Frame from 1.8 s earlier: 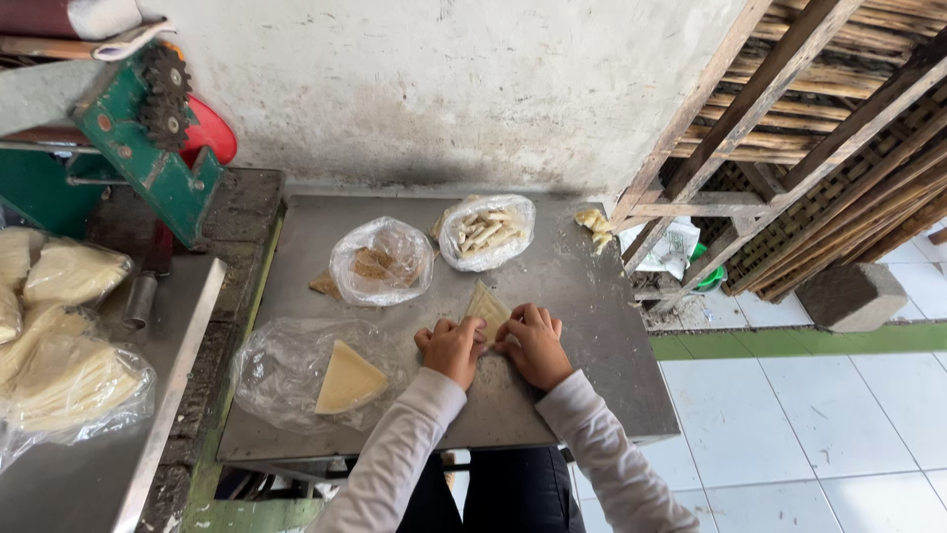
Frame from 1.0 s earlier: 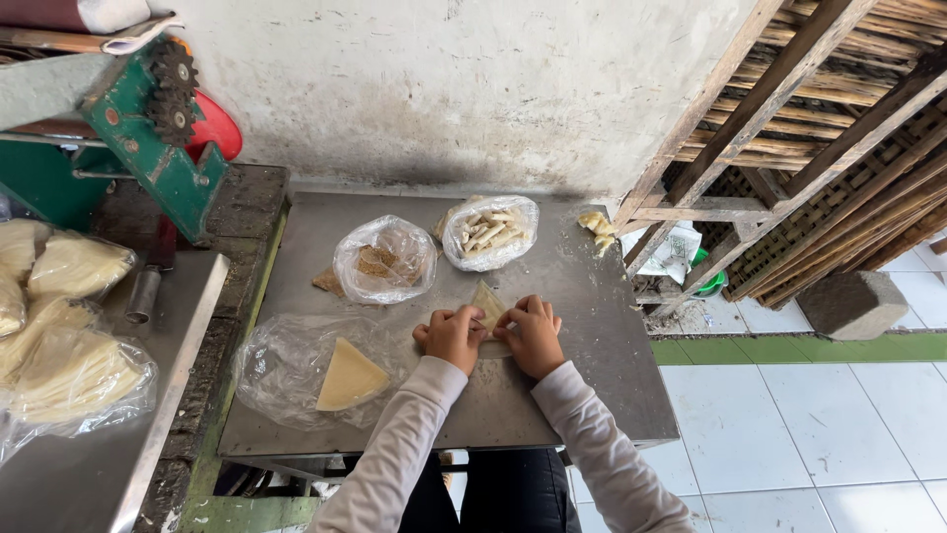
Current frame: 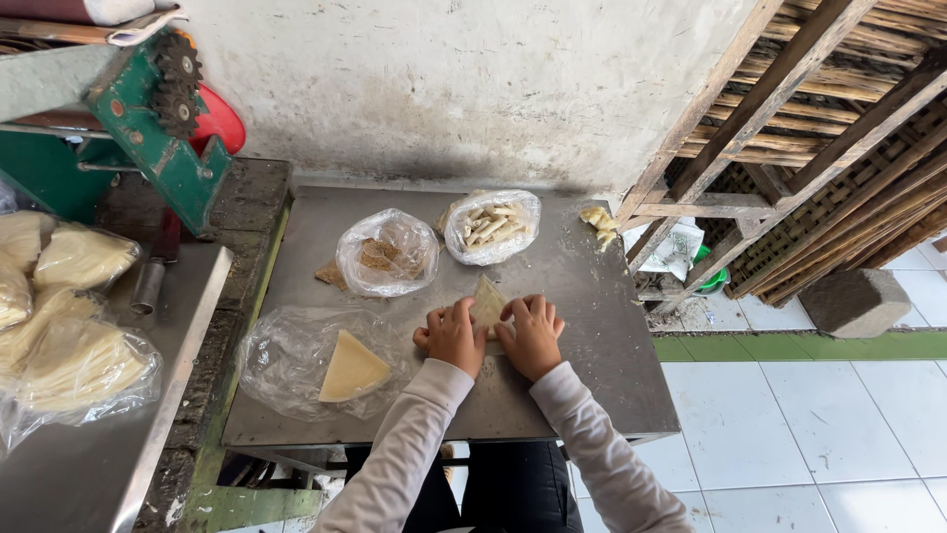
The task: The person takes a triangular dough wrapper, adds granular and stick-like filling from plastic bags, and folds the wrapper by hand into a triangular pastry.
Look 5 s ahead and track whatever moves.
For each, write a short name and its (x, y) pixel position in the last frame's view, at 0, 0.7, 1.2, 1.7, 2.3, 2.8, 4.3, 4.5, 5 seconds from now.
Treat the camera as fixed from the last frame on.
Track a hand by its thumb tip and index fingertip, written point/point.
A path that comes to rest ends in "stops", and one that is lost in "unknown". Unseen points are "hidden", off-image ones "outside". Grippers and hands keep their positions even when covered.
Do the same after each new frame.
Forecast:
small clear plastic spoon: hidden hidden (399, 268) (403, 268) (448, 283) (516, 353) (489, 282) hidden hidden
triangular dough wrapper: (490, 323) (489, 249) hidden hidden hidden hidden hidden hidden hidden
left hand: (483, 333)/(473, 303) (471, 347)/(460, 318) (466, 347)/(459, 333) (465, 348)/(453, 318) (463, 348)/(455, 320) (466, 358)/(446, 323) (476, 348)/(478, 317) (472, 345)/(478, 321) (476, 353)/(481, 321)
right hand: (498, 330)/(505, 316) (491, 249)/(494, 255) (406, 283)/(414, 274) (415, 279)/(416, 272) (472, 295)/(467, 290) (542, 360)/(538, 355) (497, 292)/(501, 284) (511, 348)/(522, 343) (497, 347)/(499, 343)

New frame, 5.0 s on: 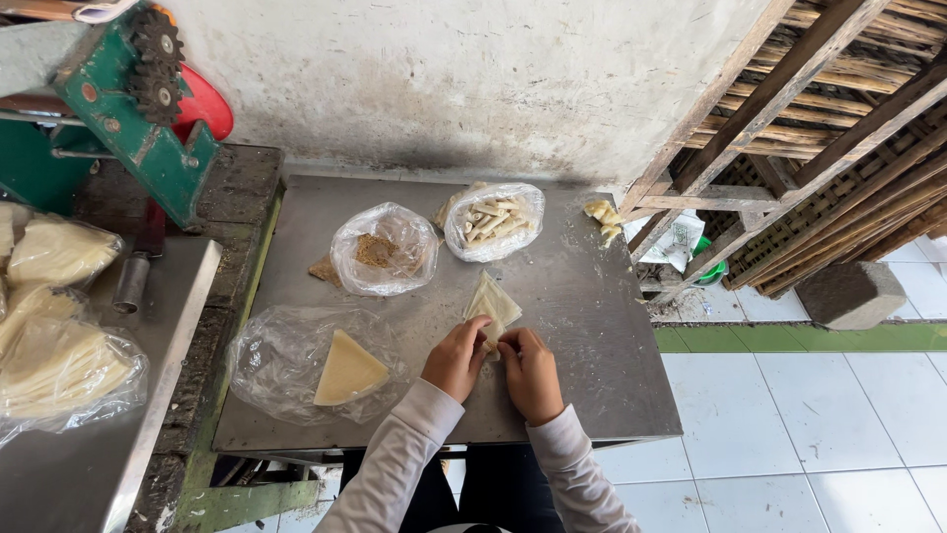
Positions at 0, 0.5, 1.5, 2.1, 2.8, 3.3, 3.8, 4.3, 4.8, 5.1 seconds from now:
triangular dough wrapper: (491, 338) (489, 339) (491, 329) (491, 326) (489, 317) (489, 313) (489, 265) hidden hidden hidden
left hand: (482, 351)/(487, 319) (474, 355)/(492, 319) (487, 353)/(487, 321) (484, 343)/(486, 317) (482, 329)/(475, 309) (484, 326)/(476, 296) (484, 340)/(453, 288) (485, 341)/(453, 289) (480, 336)/(454, 291) (472, 310)/(452, 278)
right hand: (503, 345)/(505, 342) (494, 358)/(489, 348) (495, 345)/(497, 337) (494, 342)/(499, 334) (495, 331)/(499, 325) (494, 325)/(500, 313) (474, 270)/(488, 261) (477, 253)/(479, 250) (494, 193)/(499, 191) (506, 216)/(527, 203)

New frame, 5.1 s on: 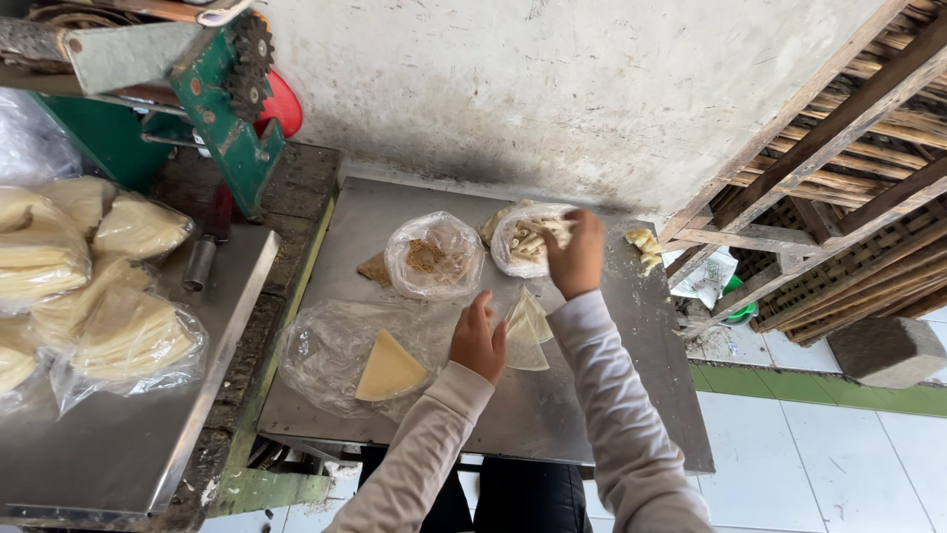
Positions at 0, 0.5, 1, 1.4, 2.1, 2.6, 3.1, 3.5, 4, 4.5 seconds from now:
clear plastic bag of rolled pastry sticks: (528, 240) (529, 233) (527, 208) (525, 226) stops
small clear plastic spoon: hidden hidden hidden hidden (436, 259) (442, 265) (495, 288) (541, 362) (545, 363) (523, 300)
left hand: (504, 323)/(488, 289) (491, 224)/(479, 204) (487, 176)/(482, 164) (502, 214)/(479, 188) (486, 361)/(476, 336) (487, 354)/(485, 326) (490, 353)/(480, 325) (490, 358)/(480, 327) (491, 354)/(479, 327) (479, 354)/(475, 325)
right hand: (543, 233)/(564, 222) (577, 208)/(570, 220) (587, 182)/(579, 189) (565, 222)/(583, 215) (458, 279)/(455, 275) (459, 275)/(455, 273) (529, 302)/(519, 298) (569, 371)/(559, 366) (585, 384)/(571, 367) (553, 323)/(554, 314)

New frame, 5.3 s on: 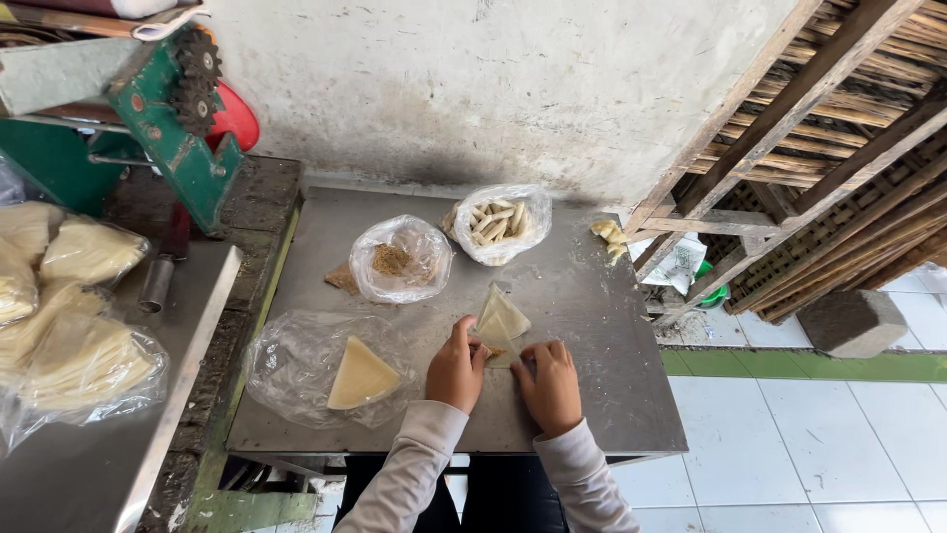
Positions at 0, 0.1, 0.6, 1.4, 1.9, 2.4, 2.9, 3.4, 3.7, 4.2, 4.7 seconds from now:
left hand: (484, 350)/(472, 320) (487, 352)/(475, 321) (485, 352)/(479, 321) (483, 349)/(490, 332) (489, 344)/(493, 328) (493, 354)/(484, 334) (487, 358)/(482, 338) (487, 359)/(479, 330) (486, 359)/(486, 336) (479, 350)/(464, 312) (486, 310)/(478, 287)
right hand: (518, 363)/(527, 356) (519, 363)/(525, 358) (498, 358)/(499, 349) (495, 359)/(494, 348) (499, 349)/(506, 343) (500, 356)/(512, 352) (503, 360)/(510, 356) (500, 357)/(505, 351) (497, 361)/(501, 352) (491, 349)/(504, 338) (505, 333)/(507, 329)

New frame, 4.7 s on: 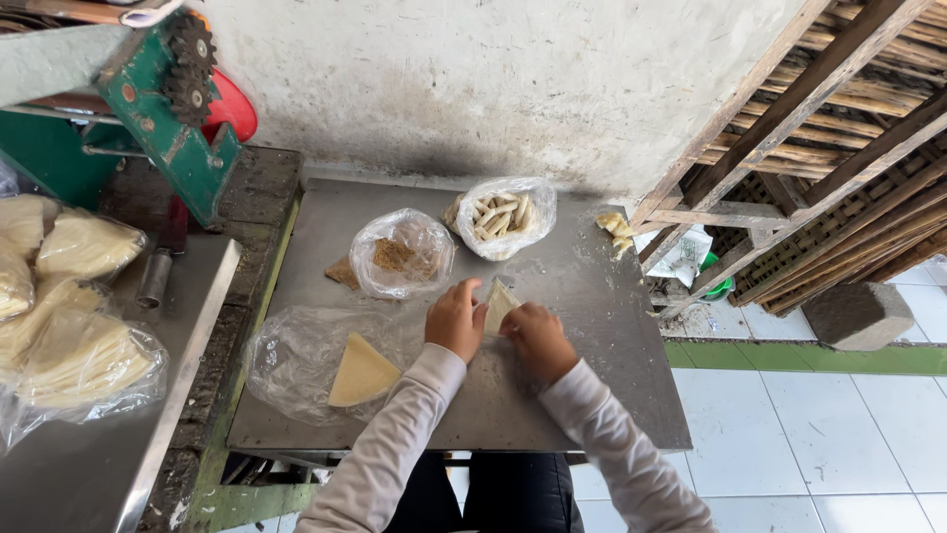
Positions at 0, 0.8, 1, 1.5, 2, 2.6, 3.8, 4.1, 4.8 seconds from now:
small clear plastic spoon: hidden (408, 266) (415, 256) (415, 261) (447, 264) (528, 321) (427, 259) hidden hidden
left hand: (484, 308)/(476, 284) (484, 328)/(476, 311) (483, 329)/(476, 313) (482, 326)/(475, 317) (489, 327)/(472, 295) (485, 327)/(479, 300) (488, 328)/(479, 304) (492, 330)/(484, 297) (488, 334)/(490, 298)
right hand: (504, 331)/(506, 326) (413, 285)/(418, 274) (426, 268)/(426, 263) (427, 274)/(426, 267) (469, 273)/(464, 269) (551, 327)/(545, 322) (445, 261)/(449, 254) (525, 288)/(532, 283) (525, 324)/(531, 322)

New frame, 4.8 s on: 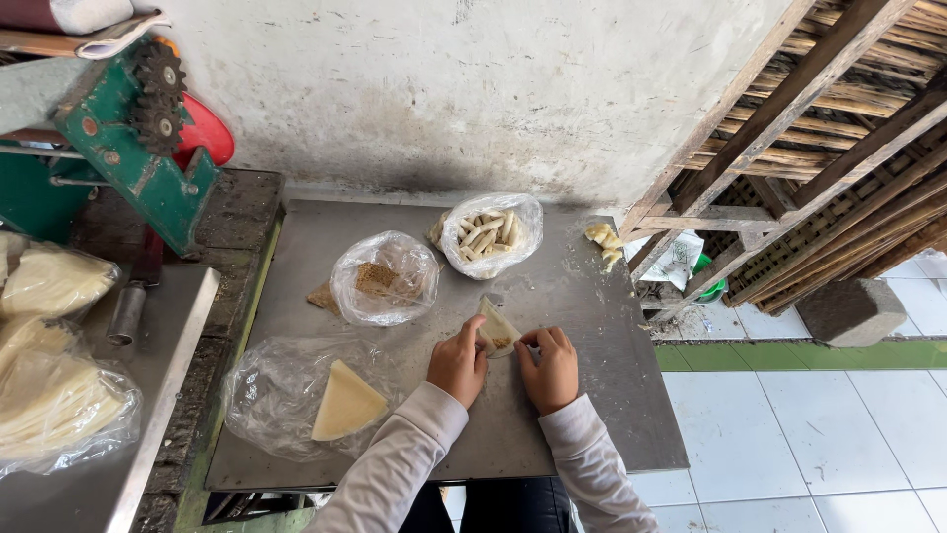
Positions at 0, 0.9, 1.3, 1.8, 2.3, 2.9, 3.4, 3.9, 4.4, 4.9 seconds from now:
left hand: (481, 355)/(481, 318) (486, 352)/(488, 323) (485, 345)/(489, 325) (488, 340)/(491, 320) (489, 335)/(484, 311) (490, 332)/(479, 310) (485, 332)/(474, 311) (482, 325)/(474, 309) (486, 325)/(483, 310) (485, 319)/(485, 302)
right hand: (518, 344)/(525, 341) (503, 346)/(502, 335) (502, 353)/(496, 341) (501, 344)/(494, 339) (499, 330)/(500, 324) (498, 331)/(504, 329) (498, 330)/(500, 326) (496, 324)/(498, 321) stops

